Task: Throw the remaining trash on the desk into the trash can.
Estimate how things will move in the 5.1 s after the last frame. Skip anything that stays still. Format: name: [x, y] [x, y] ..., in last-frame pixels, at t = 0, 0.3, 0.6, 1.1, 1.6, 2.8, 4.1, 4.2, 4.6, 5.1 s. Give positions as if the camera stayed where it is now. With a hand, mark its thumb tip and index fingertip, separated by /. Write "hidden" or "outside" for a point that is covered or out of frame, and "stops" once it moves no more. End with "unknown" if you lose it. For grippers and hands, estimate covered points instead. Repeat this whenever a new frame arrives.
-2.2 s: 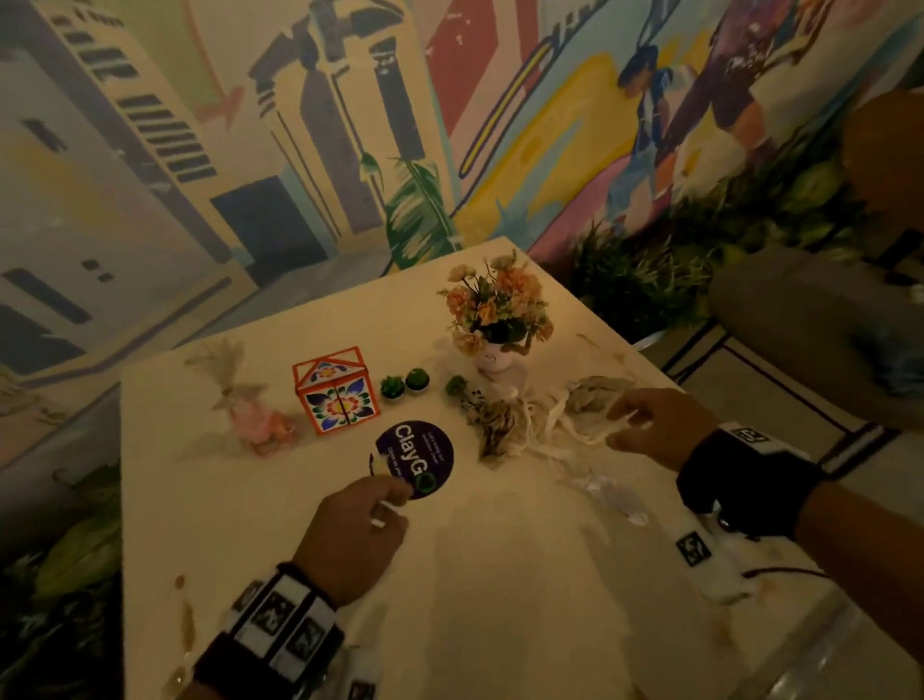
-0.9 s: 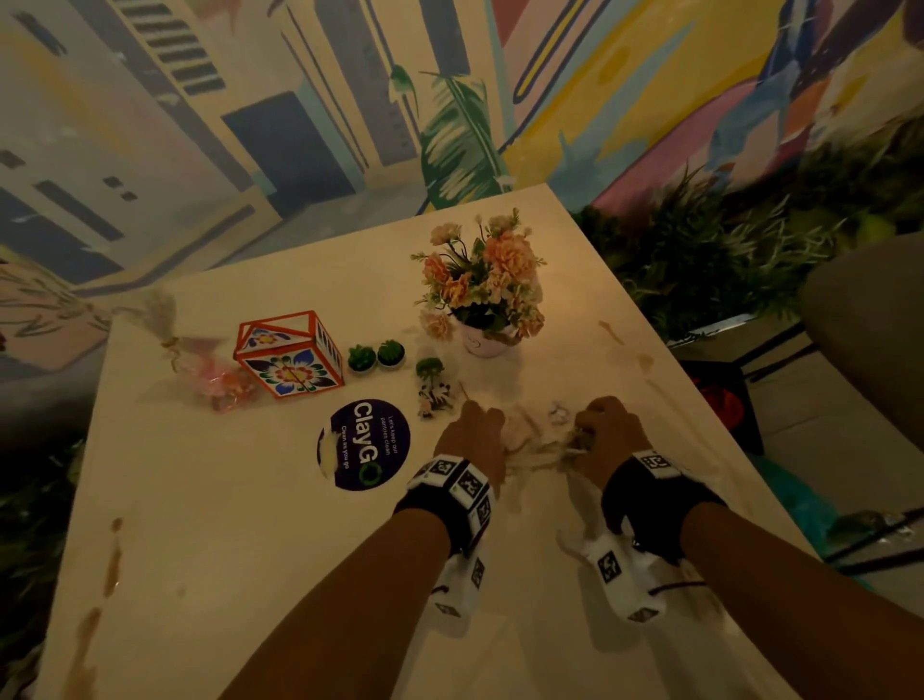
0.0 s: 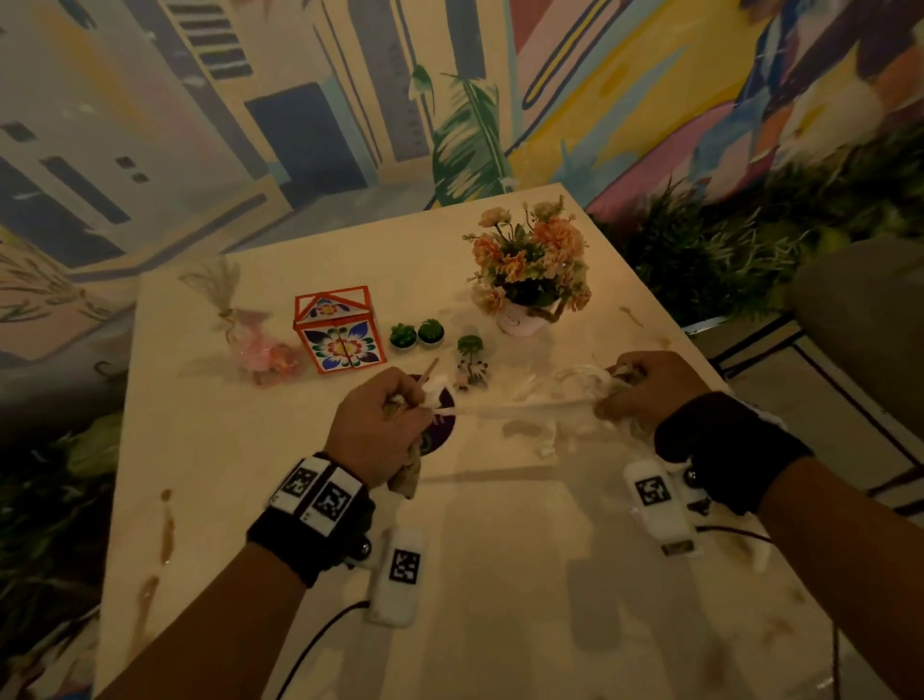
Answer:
crumpled brown napkin with stick: [407, 469] [237, 541] [126, 619] outside outside hidden hidden hidden hidden hidden
crumpled paper wad with white strips: [585, 390] [581, 405] [558, 387] [226, 423] outside hidden hidden hidden hidden hidden
left hand: [425, 407]/[417, 404] [296, 453]/[280, 453] [215, 510]/[192, 514] outside outside [125, 657]/[124, 632] outside outside [113, 636]/[126, 613] [293, 627]/[315, 604]
right hand: [588, 419]/[603, 379] [603, 408]/[620, 360] [559, 392]/[572, 351] [232, 450]/[182, 433] outside [150, 649]/[181, 618] outside outside outside outside

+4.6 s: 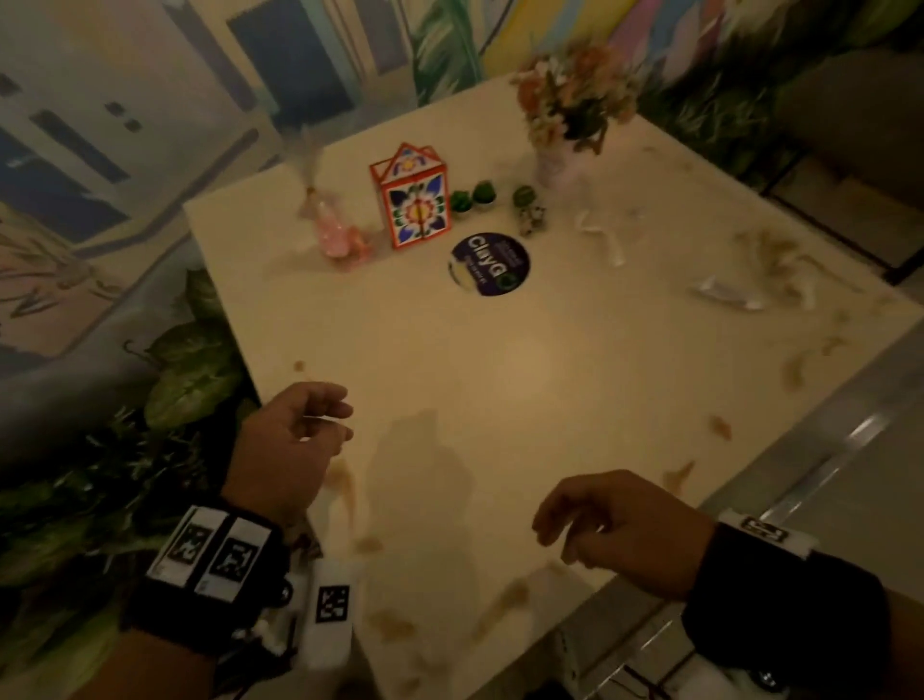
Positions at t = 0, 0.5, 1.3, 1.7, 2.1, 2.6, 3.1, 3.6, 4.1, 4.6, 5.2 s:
white paper scraps: [603, 235] [603, 235] [603, 235] [603, 235] [571, 223] [601, 236] [543, 264] [502, 317] [312, 432] [270, 490] hidden
clear plastic wrapper: [729, 294] [729, 294] [729, 294] [729, 294] [714, 277] [721, 269] [777, 221] [765, 198] [613, 342] [575, 362] [308, 517]
stained crumpled tissue: [780, 263] [780, 263] [780, 263] [746, 259] [715, 249] [726, 300] [781, 253] [785, 228] hidden hidden hidden
left hand: [334, 429]/[348, 398] [476, 395]/[491, 370] [644, 250]/[599, 193] [657, 248]/[626, 191] [635, 225]/[638, 220] [655, 256]/[655, 250] [574, 236]/[584, 223] [520, 288]/[535, 274] [320, 434]/[317, 418] [275, 509]/[272, 478] [153, 628]/[137, 627]
right hand: [578, 545]/[533, 533] [761, 404]/[744, 391] [764, 303]/[779, 218] [734, 297]/[740, 223] [723, 291]/[710, 257] [734, 270]/[717, 268] [779, 208]/[763, 213] [766, 197]/[775, 188] [594, 326]/[628, 329] [557, 343]/[592, 336] [281, 522]/[316, 527]

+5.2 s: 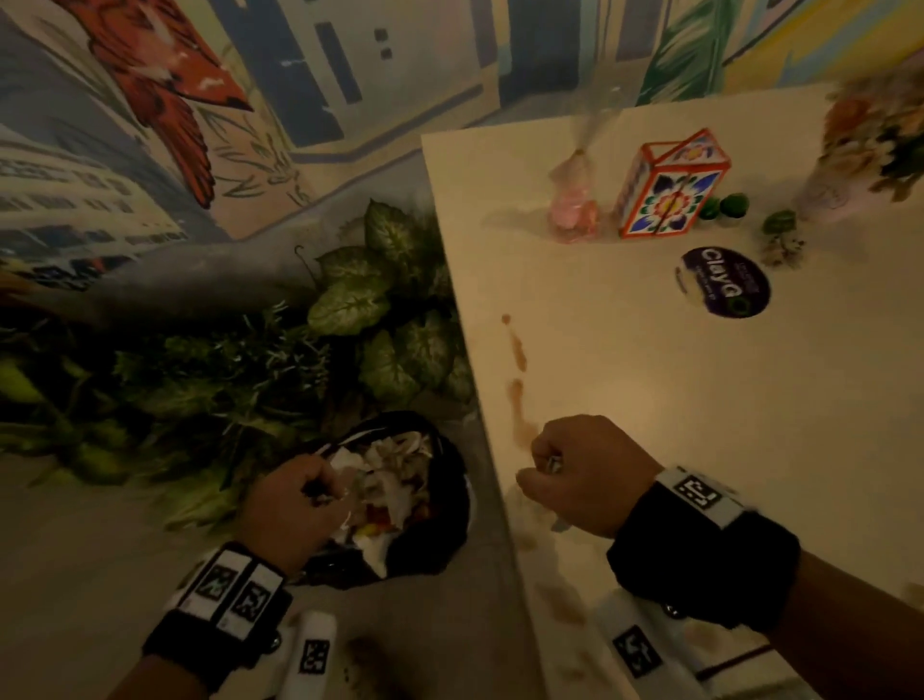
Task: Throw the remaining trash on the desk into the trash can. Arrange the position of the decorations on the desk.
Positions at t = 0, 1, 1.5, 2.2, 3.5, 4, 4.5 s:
left hand: [339, 506]/[335, 500] [333, 504]/[336, 504] [344, 510]/[347, 494] [280, 473]/[293, 462] [567, 419]/[592, 405] [666, 297]/[666, 285] unknown
right hand: [515, 463]/[547, 481] [385, 473]/[394, 470] [363, 484]/[376, 459] [293, 523]/[298, 512] [887, 477]/[879, 471] outside unknown

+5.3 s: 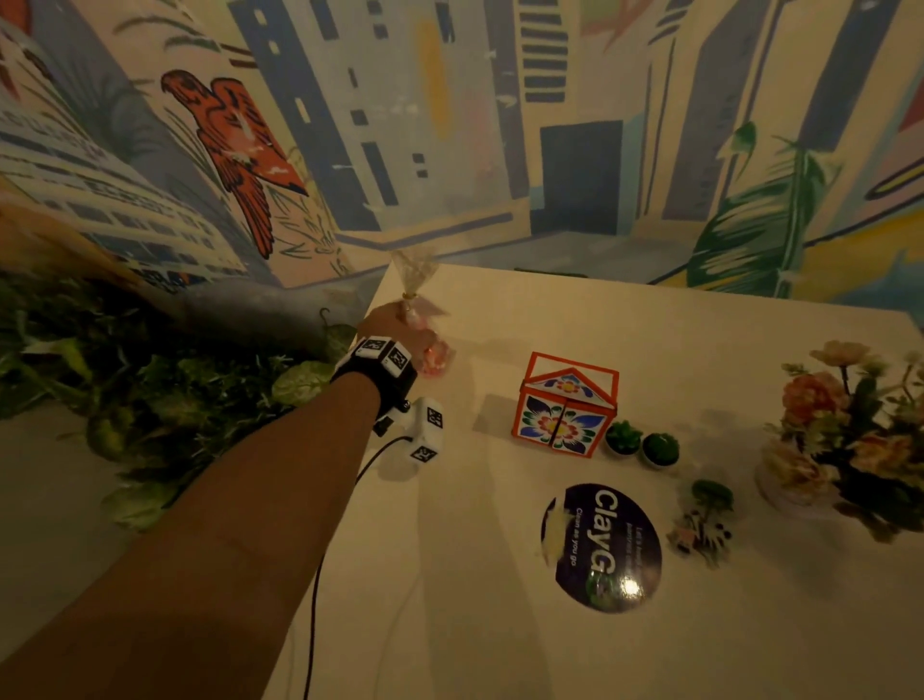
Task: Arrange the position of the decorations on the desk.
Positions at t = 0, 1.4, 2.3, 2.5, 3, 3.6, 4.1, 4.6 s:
painted house-shaped box: [564, 407] hidden hidden hidden hidden [498, 305] stops

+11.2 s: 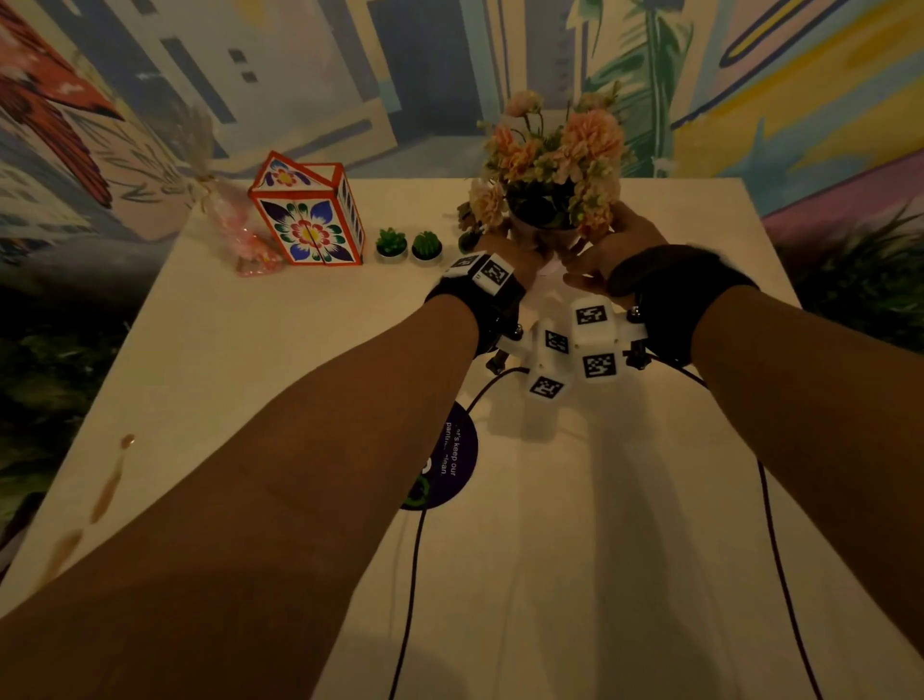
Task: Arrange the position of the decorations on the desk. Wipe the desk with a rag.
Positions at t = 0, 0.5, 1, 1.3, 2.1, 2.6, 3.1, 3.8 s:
left hand: [539, 242]/[508, 226] [539, 299]/[518, 283] unknown
right hand: [570, 272]/[579, 208] [623, 279]/[621, 229] unknown

